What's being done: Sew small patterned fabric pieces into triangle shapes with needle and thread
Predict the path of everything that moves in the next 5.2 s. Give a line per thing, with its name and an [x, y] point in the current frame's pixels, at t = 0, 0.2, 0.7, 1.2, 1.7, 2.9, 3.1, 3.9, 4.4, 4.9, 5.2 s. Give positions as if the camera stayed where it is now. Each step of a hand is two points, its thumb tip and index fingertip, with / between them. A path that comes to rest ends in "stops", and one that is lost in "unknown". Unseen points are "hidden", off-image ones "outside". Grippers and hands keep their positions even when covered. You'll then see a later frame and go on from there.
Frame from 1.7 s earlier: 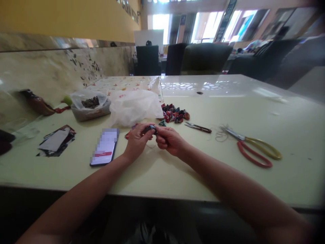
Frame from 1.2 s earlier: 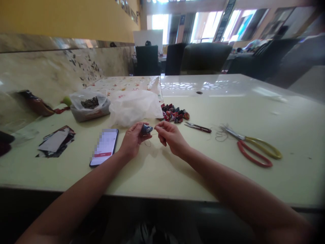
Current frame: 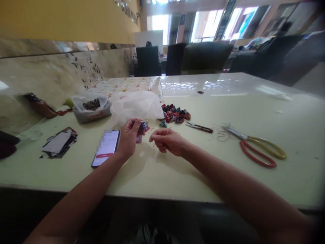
small dark patterned fabric triangle: [143, 126] [139, 126] [136, 126] [147, 135] [154, 137] [158, 142] stops
needle with dark thread: [153, 140] [160, 132] [166, 132] hidden hidden [167, 130] stops
left hand: [142, 119]/[141, 122] [138, 117]/[137, 121] [135, 119]/[136, 121] [148, 125]/[151, 128] [154, 130]/[153, 127] [158, 146]/[158, 146] [157, 145]/[157, 147] [158, 143]/[158, 144] [159, 139]/[161, 139] [159, 142]/[160, 140] [159, 144]/[158, 144]
right hand: [151, 137]/[152, 140] [161, 122]/[162, 128] [164, 123]/[164, 122] [151, 138]/[148, 135] [156, 133]/[157, 138] [162, 143]/[162, 146] [162, 143]/[162, 145] [162, 142]/[163, 144] [162, 139]/[164, 142] [161, 140]/[163, 143] [162, 141]/[162, 145]

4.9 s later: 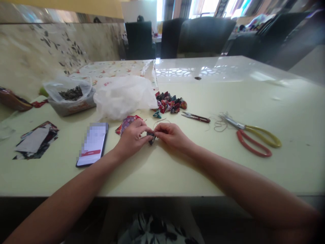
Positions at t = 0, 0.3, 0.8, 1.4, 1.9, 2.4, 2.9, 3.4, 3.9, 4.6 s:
left hand: [152, 136]/[154, 133] [152, 137]/[152, 138] [153, 139]/[152, 142] [153, 138]/[151, 142] [153, 140]/[152, 142] [153, 142]/[151, 144] [153, 144]/[150, 143] [152, 139]/[152, 137] [151, 137]/[149, 140] [151, 139]/[151, 139]

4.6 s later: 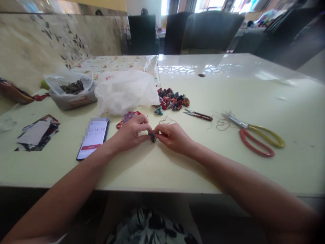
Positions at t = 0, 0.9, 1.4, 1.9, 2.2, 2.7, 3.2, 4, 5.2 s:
small dark patterned fabric triangle: [153, 137] [153, 135] [153, 132] [152, 133] [152, 133] [153, 133] [152, 137] [147, 133] [143, 129]
dark red thread snips: [199, 115] [199, 115] [199, 115] [199, 115] [199, 115] [199, 115] [199, 115] [198, 114] [161, 128]
left hand: [152, 135]/[152, 135] [154, 133]/[154, 132] [154, 133]/[154, 131] [153, 133]/[152, 132] [153, 133]/[155, 132] [156, 135]/[157, 137] [155, 133]/[151, 140] [150, 126]/[147, 130] [146, 122]/[143, 128]
right hand: [157, 135]/[155, 137] [156, 132]/[157, 136] [156, 131]/[157, 136] [158, 133]/[155, 133] [159, 131]/[157, 133] [158, 130]/[158, 134] [169, 114]/[169, 118] [202, 115]/[197, 114] [158, 119]/[156, 133]

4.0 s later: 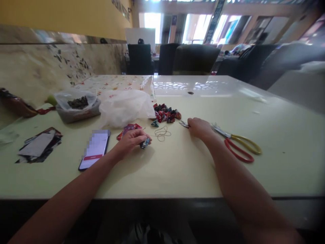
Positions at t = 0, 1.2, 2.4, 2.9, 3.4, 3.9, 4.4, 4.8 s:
small dark patterned fabric triangle: [145, 143] [142, 140] [146, 145] [145, 143] [146, 138] [150, 141] [152, 145] [153, 145]
dark red thread snips: [189, 126] [157, 138] [155, 137] [161, 133] [185, 129] [187, 131] stops
left hand: [148, 137]/[146, 141] [145, 133]/[142, 139] [149, 138]/[149, 143] [149, 136]/[146, 142] [147, 133]/[146, 137] [151, 137]/[150, 141] [152, 143]/[152, 144] [152, 143]/[152, 145]
right hand: [192, 127]/[189, 126] [155, 131]/[153, 143] [152, 134]/[156, 144] [158, 128]/[161, 138] [180, 128]/[183, 128] [152, 141]/[152, 140] [156, 142]/[156, 143] [156, 142]/[154, 143]

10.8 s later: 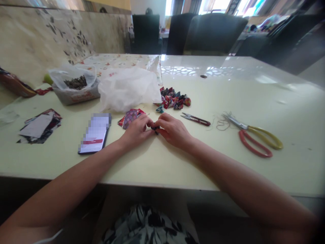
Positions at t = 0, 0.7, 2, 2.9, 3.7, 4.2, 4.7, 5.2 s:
small dark patterned fabric triangle: [156, 129] [156, 129] [163, 134] [161, 133] [160, 135] stops
left hand: [155, 130]/[152, 128] [155, 128]/[154, 127] [159, 135]/[160, 137] [158, 136]/[162, 140] [157, 135]/[157, 139] [158, 134]/[158, 138] [157, 134]/[158, 139] [158, 135]/[157, 141]
right hand: [157, 128]/[153, 127] [158, 127]/[156, 131] [161, 130]/[163, 130] [164, 130]/[166, 132] [166, 131]/[161, 132] [167, 133]/[162, 135] [168, 133]/[160, 135] [166, 134]/[163, 138]

